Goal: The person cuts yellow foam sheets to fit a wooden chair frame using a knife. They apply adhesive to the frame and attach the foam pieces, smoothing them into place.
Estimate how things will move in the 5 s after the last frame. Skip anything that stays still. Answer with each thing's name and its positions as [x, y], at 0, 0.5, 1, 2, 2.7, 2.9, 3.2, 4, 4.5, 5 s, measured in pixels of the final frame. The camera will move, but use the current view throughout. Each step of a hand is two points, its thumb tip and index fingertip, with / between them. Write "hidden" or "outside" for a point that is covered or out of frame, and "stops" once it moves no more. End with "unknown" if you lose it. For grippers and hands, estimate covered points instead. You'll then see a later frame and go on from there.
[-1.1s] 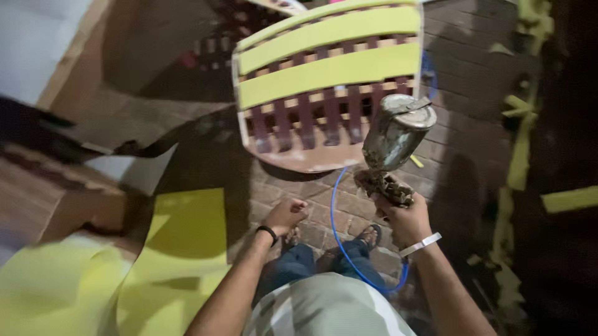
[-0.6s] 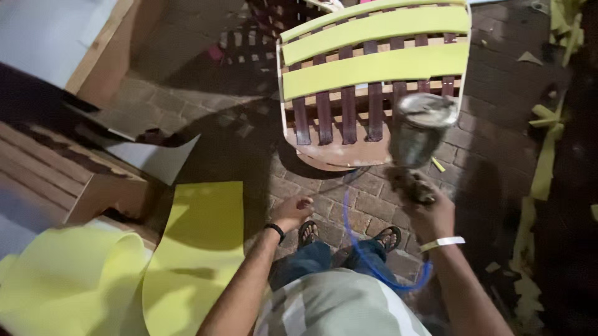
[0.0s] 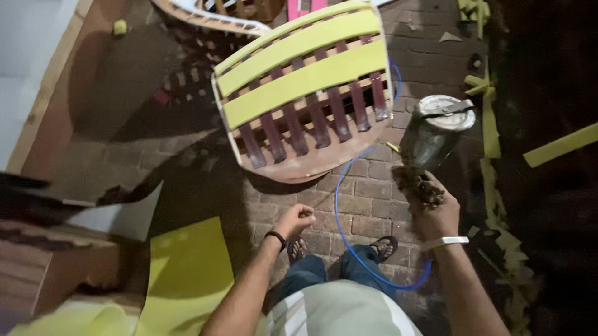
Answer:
metal spray gun with cup: [432, 149] [532, 220] outside outside outside outside hidden hidden hidden hidden
wide yellow foam strip: hidden outside outside outside outside outside [526, 206] [339, 228] [308, 186] [303, 184]
long-bladed knife: hidden hidden hidden outside outside outside outside [385, 175] [323, 145] [323, 148]
blue air hose: [344, 239] [317, 245] [363, 223] [455, 187] [388, 96] [388, 96] [388, 96] [388, 96] [388, 96] hidden
left hand: [313, 219]/[310, 213] [330, 214]/[333, 210] [407, 217]/[408, 213] [573, 225]/outside [517, 192]/[510, 181] [472, 184]/[465, 178] [398, 196]/[391, 188] [265, 220]/[255, 211] [222, 208]/[216, 206] [228, 207]/[219, 201]
right hand: [404, 193]/[412, 171] [466, 238]/[467, 235] [592, 325]/[597, 333] outside [590, 244]/outside [586, 246]/outside [591, 234]/[588, 232] [399, 207]/[394, 200] [346, 164]/[355, 158] [343, 164]/[355, 159]

